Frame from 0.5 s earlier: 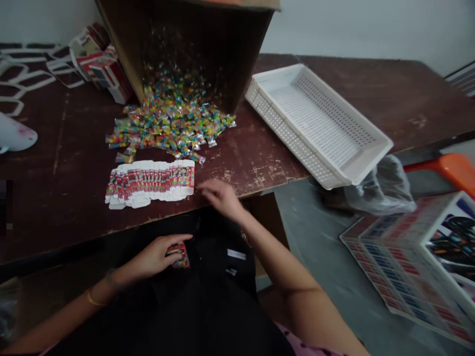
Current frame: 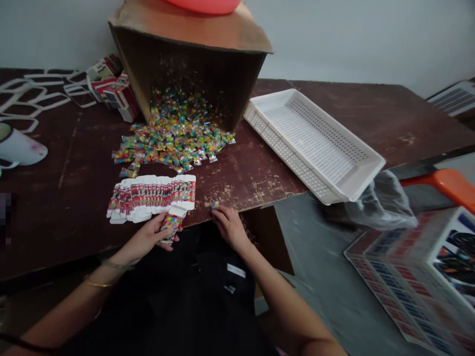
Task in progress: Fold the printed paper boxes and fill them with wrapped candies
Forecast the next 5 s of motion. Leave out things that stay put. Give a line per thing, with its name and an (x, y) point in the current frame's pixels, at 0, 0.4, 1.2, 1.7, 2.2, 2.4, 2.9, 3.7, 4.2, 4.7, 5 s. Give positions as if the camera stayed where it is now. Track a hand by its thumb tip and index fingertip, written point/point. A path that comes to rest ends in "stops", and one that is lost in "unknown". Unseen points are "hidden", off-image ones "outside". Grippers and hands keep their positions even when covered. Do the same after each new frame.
printed paper candy box: (172, 223) (183, 229) (184, 226) (181, 235) hidden hidden hidden hidden hidden hidden hidden
printed paper candy box: (188, 191) (188, 191) (188, 191) (188, 191) (188, 191) (188, 191) (179, 234) (187, 262) (176, 282) stops
wrapped candy: (214, 207) (192, 215) hidden hidden hidden hidden hidden hidden hidden hidden hidden
left hand: (177, 230)/(178, 216) (189, 231)/(192, 222) (184, 225)/(191, 220) (183, 234)/(191, 227) (176, 217)/(181, 215) (169, 218)/(174, 218) (190, 234)/(187, 229) (182, 253)/(183, 241) (177, 271)/(178, 261) (176, 279)/(186, 258) (177, 282)/(188, 258)
right hand: (211, 223)/(209, 211) (192, 219)/(192, 219) (188, 224)/(180, 220) (184, 227)/(177, 221) (205, 218)/(201, 203) (188, 205)/(183, 200) (178, 230)/(181, 219) (201, 243)/(196, 245) (181, 271)/(178, 264) (178, 264)/(174, 263) (179, 283)/(169, 277)

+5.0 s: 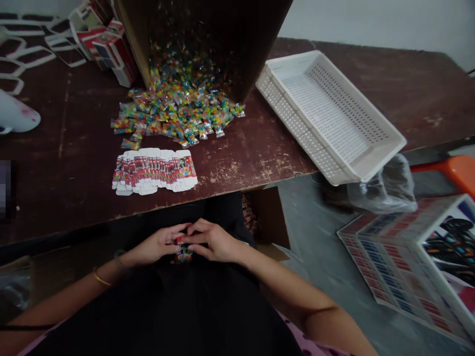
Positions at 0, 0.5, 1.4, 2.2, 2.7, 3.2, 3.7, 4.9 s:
printed paper candy box: (183, 250) (186, 233) (191, 205) (187, 204) (185, 211) hidden hidden hidden
printed paper candy box: (187, 167) (187, 167) (187, 167) (187, 167) (187, 167) (187, 167) (186, 164) (194, 231)
wrapped candy: hidden (217, 137) (196, 188) hidden hidden hidden hidden hidden
right hand: (189, 251)/(178, 245) (212, 160)/(216, 143) (202, 186)/(197, 186) (195, 195)/(188, 191) (196, 205)/(189, 196) (236, 202)/(232, 199) (196, 176)/(191, 177) (205, 219)/(200, 218)

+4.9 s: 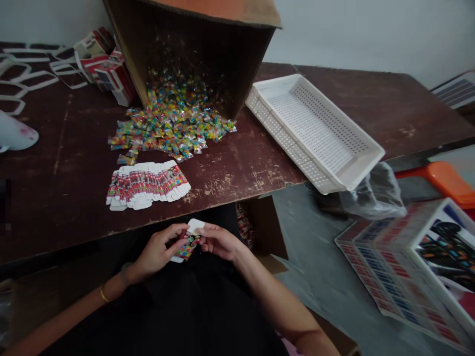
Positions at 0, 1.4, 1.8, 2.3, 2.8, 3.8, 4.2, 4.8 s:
printed paper candy box: (188, 243) (159, 249) (171, 202) (172, 213) (174, 206) hidden hidden hidden
printed paper candy box: (177, 178) (177, 178) (177, 178) (177, 178) (177, 178) (177, 178) (173, 176) (165, 219)
wrapped candy: hidden (197, 144) (200, 209) hidden hidden hidden hidden hidden
left hand: (186, 240)/(189, 229) (150, 252)/(158, 246) (170, 191)/(180, 201) (172, 198)/(184, 208) (177, 205)/(184, 203) (166, 196)/(166, 186) (165, 197)/(165, 184) (181, 220)/(181, 218)
right hand: (199, 231)/(194, 230) (195, 161)/(194, 148) (202, 210)/(199, 205) (185, 201)/(180, 194) (179, 209)/(170, 203) (182, 188)/(173, 176) (179, 192)/(174, 181) (170, 217)/(168, 206)

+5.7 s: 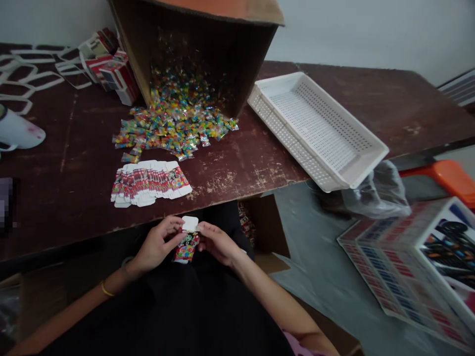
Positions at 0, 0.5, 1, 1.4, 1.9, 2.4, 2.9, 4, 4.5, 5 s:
printed paper candy box: (187, 243) (186, 264) (187, 261) (187, 258) (186, 235) (185, 213) (179, 217) (178, 222) (183, 225) hidden
wrapped candy: hidden hidden hidden hidden (193, 151) (198, 200) hidden hidden hidden hidden
left hand: (185, 233)/(183, 224) (185, 245)/(191, 236) (188, 255)/(197, 239) (189, 254)/(197, 237) unknown
right hand: (199, 226)/(198, 229) (187, 247)/(181, 249) (191, 250)/(184, 250) (196, 259)/(184, 257) (189, 172)/(187, 158) (199, 205)/(199, 199) (192, 204)/(188, 201) (187, 217)/(179, 211) (195, 218)/(188, 208) (189, 197)/(183, 187)

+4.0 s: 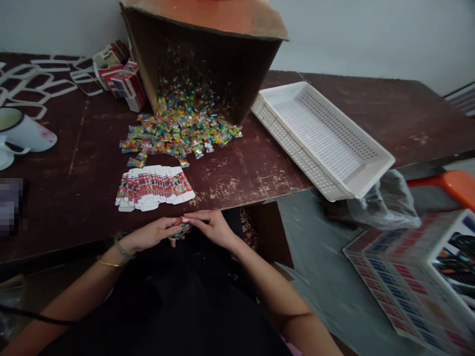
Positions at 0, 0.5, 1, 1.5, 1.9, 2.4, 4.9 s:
printed paper candy box: (182, 184) (182, 184) (182, 184) (174, 221) (179, 239) (184, 250) hidden
left hand: (183, 228)/(189, 230) (190, 224)/(199, 224) (171, 211)/(178, 211) (183, 220)/(183, 216) (191, 239)/(190, 238) (184, 244)/(183, 231) unknown
right hand: (189, 222)/(181, 216) (197, 223)/(190, 213) (192, 202)/(185, 191) (178, 232)/(174, 219) (183, 232)/(183, 233) (196, 234)/(193, 235) (221, 182)/(226, 167)

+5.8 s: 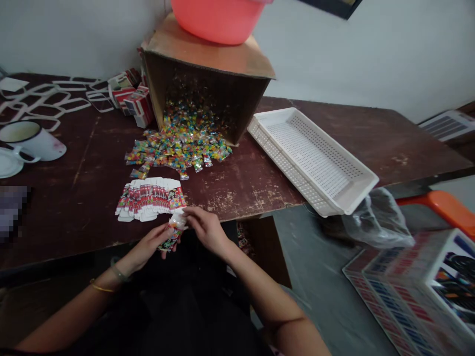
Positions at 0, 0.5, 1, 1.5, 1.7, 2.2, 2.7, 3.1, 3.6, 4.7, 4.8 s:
printed paper candy box: (171, 236) (172, 231) (170, 230) (185, 232) (195, 237) hidden hidden hidden hidden hidden hidden
printed paper candy box: (177, 198) (177, 198) (177, 198) (177, 198) (177, 198) (177, 198) (168, 231) (170, 252) (181, 248) (175, 272) (174, 271)
left hand: (176, 228)/(180, 233) (172, 222)/(182, 222) (172, 219)/(179, 220) (189, 231)/(195, 232) (203, 233)/(210, 233) (173, 227)/(178, 231) (176, 229)/(178, 224) (182, 252)/(182, 247) (183, 244)/(178, 228) (173, 275)/(185, 251) (174, 273)/(186, 252)
right hand: (186, 220)/(179, 213) (184, 224)/(178, 215) (177, 222)/(167, 217) (194, 222)/(187, 218) (205, 227)/(200, 219) (190, 219)/(187, 202) (171, 241)/(168, 230) (172, 244)/(173, 246) (195, 230)/(190, 230) (175, 265)/(169, 264) (176, 262)/(170, 262)

